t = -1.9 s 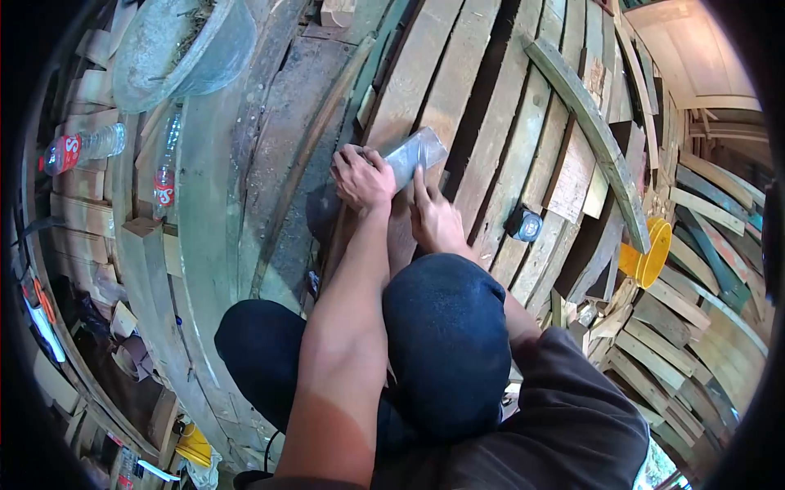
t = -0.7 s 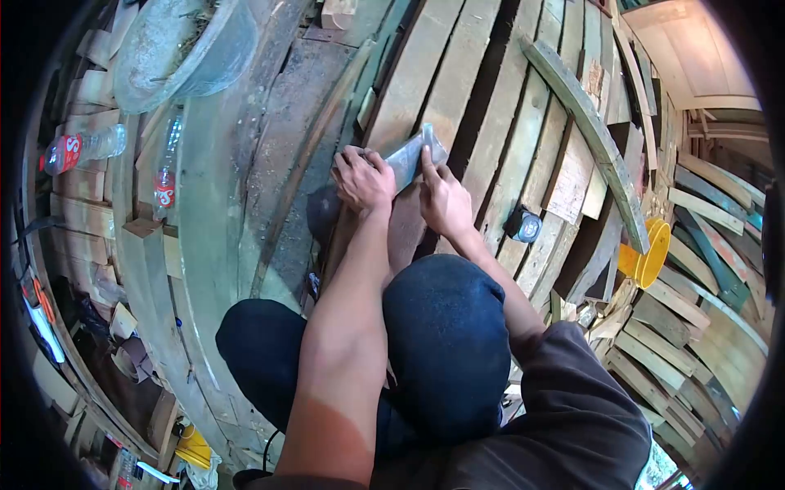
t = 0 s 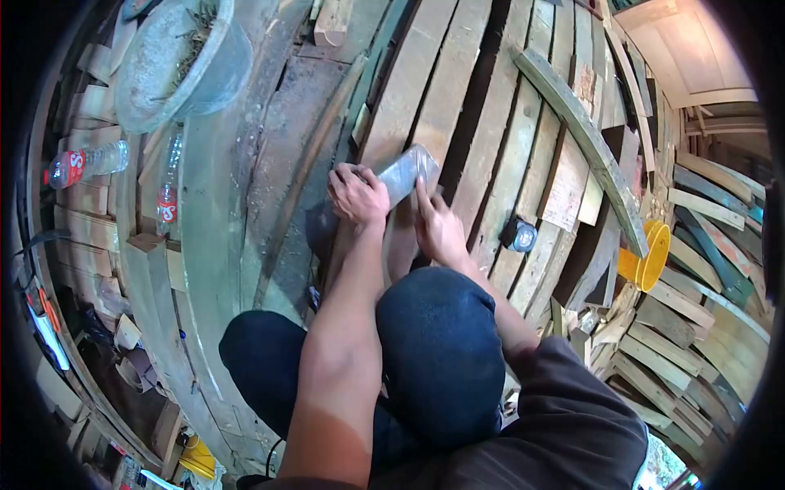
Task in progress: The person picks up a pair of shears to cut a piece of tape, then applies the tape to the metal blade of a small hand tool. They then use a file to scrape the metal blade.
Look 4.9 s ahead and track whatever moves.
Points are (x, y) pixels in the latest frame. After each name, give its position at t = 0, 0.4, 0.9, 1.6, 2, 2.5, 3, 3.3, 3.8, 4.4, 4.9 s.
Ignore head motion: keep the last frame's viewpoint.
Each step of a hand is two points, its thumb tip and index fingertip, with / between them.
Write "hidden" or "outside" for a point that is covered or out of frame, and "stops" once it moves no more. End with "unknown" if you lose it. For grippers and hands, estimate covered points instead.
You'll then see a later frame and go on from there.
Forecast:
small metal blade with wooden handle: (421, 174) (453, 182) (433, 157) hidden outside hidden hidden hidden hidden hidden hidden
left hand: (358, 167)/(353, 170) (361, 168)/(356, 171) (360, 166)/(355, 169) (152, 102)/(236, 61) unknown
right hand: (422, 218)/(423, 178) (445, 221)/(461, 177) (437, 208)/(439, 174) unknown

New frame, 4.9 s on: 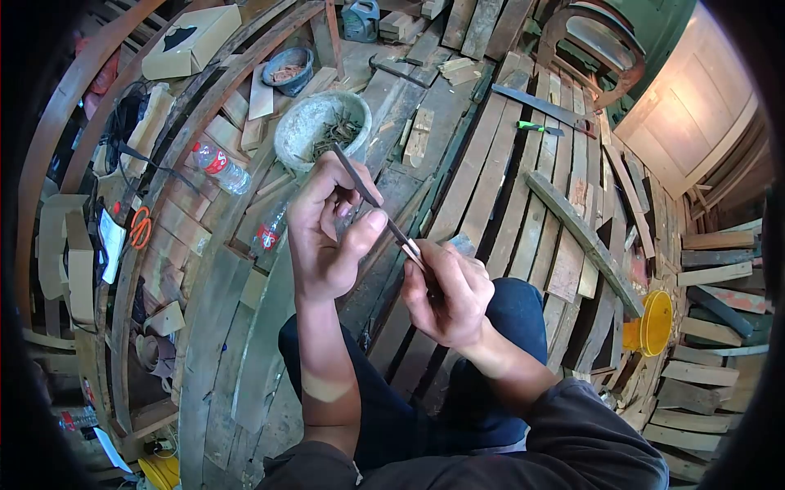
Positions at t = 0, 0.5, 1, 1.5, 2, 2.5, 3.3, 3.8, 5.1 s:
small metal blade with wooden handle: (378, 208) (374, 207) (378, 208) (381, 212) (358, 222) (365, 218) (391, 195) (418, 203) (418, 210)
left hand: (382, 216)/(366, 199) (376, 213)/(366, 197) (376, 207)/(373, 198) (368, 217)/(371, 198) (352, 240)/(360, 208) (353, 234)/(366, 195) (385, 198)/(375, 198) (409, 203)/(402, 204) (397, 195)/(399, 198)
right hand: (412, 262)/(415, 243) (408, 259)/(412, 244) (413, 260)/(416, 243) (415, 264)/(417, 248) (413, 273)/(419, 239) (407, 283)/(421, 244) (424, 249)/(426, 223) (428, 234)/(426, 246) (432, 237)/(428, 249)

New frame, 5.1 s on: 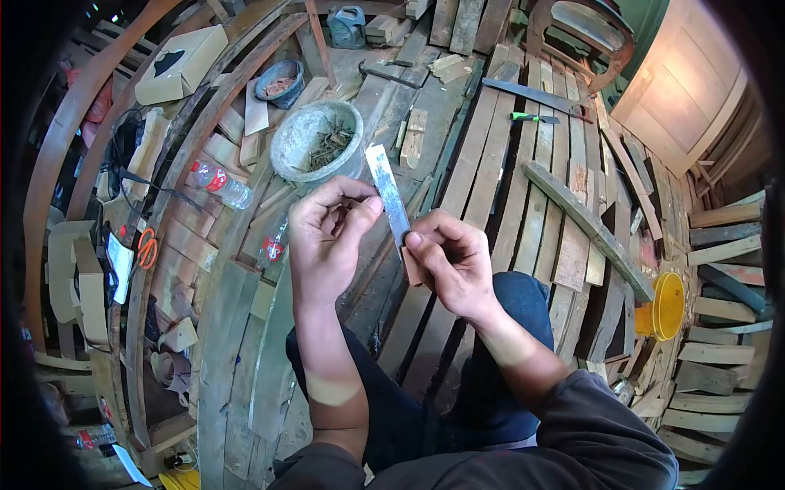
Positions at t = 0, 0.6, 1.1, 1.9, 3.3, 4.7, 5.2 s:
small metal blade with wooden handle: (395, 211) (387, 215) (383, 211) (383, 200) (401, 196) (422, 192) (418, 193)
left hand: (373, 198)/(376, 201) (365, 201)/(366, 203) (371, 203)/(367, 205) (372, 188)/(371, 191) (378, 209)/(383, 197) (409, 230)/(404, 216) (407, 226)/(402, 215)
right hand: (412, 236)/(409, 248) (402, 242)/(404, 255) (397, 245)/(405, 250) (396, 243)/(395, 237) (417, 233)/(405, 229) (432, 240)/(412, 226) (424, 240)/(408, 223)

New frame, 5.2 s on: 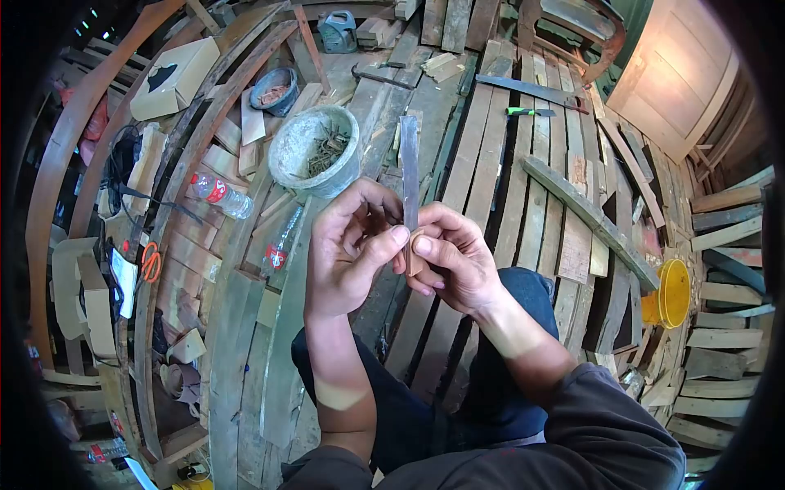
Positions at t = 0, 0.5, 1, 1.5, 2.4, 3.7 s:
left hand: (402, 228)/(396, 217) (400, 221)/(397, 216) (399, 229)/(394, 217) (409, 232)/(404, 215) (400, 226)/(402, 211) (391, 215)/(399, 202)

